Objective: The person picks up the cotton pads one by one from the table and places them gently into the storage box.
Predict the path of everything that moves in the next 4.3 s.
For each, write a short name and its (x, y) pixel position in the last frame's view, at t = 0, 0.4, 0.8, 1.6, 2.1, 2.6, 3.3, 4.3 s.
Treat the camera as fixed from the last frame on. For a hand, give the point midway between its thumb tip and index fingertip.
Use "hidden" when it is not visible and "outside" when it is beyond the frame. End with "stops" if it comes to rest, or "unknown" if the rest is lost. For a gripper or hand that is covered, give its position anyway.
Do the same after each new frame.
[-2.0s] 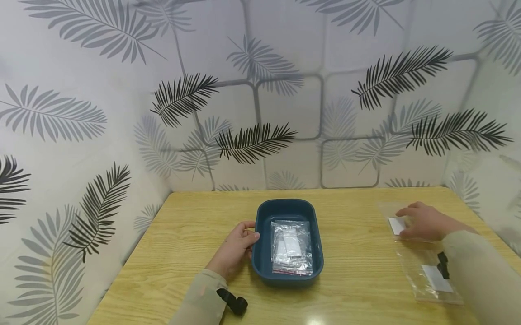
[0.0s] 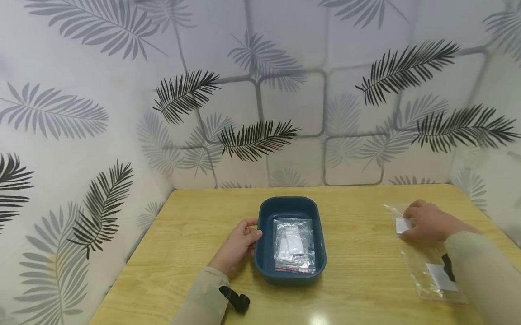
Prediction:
white cotton pad in clear plastic bag: (401, 223) (398, 219) (388, 215) (346, 210) (320, 211) (298, 214) (291, 216) (295, 233)
right hand: (391, 224) (388, 219) (379, 214) (342, 211) (318, 211) (298, 213) (290, 215) (303, 214)

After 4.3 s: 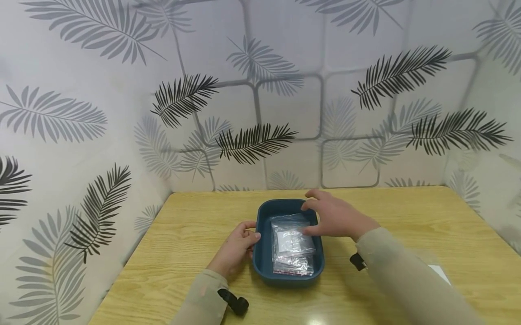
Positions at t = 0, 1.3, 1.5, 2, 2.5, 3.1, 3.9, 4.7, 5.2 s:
white cotton pad in clear plastic bag: (436, 273) (436, 273) (436, 273) (436, 273) (436, 273) (427, 272) (416, 269) (351, 231) (318, 222)
right hand: (301, 217) (358, 227) (370, 231) (405, 253) (417, 267) (414, 265) (412, 259) (352, 224) (322, 216)

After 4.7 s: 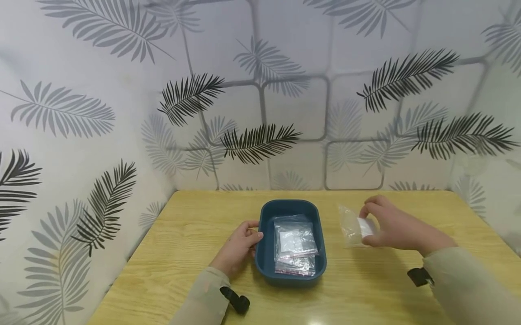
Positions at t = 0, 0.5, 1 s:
white cotton pad in clear plastic bag: (358, 227) (324, 220) (297, 218)
right hand: (355, 225) (325, 217) (299, 214)

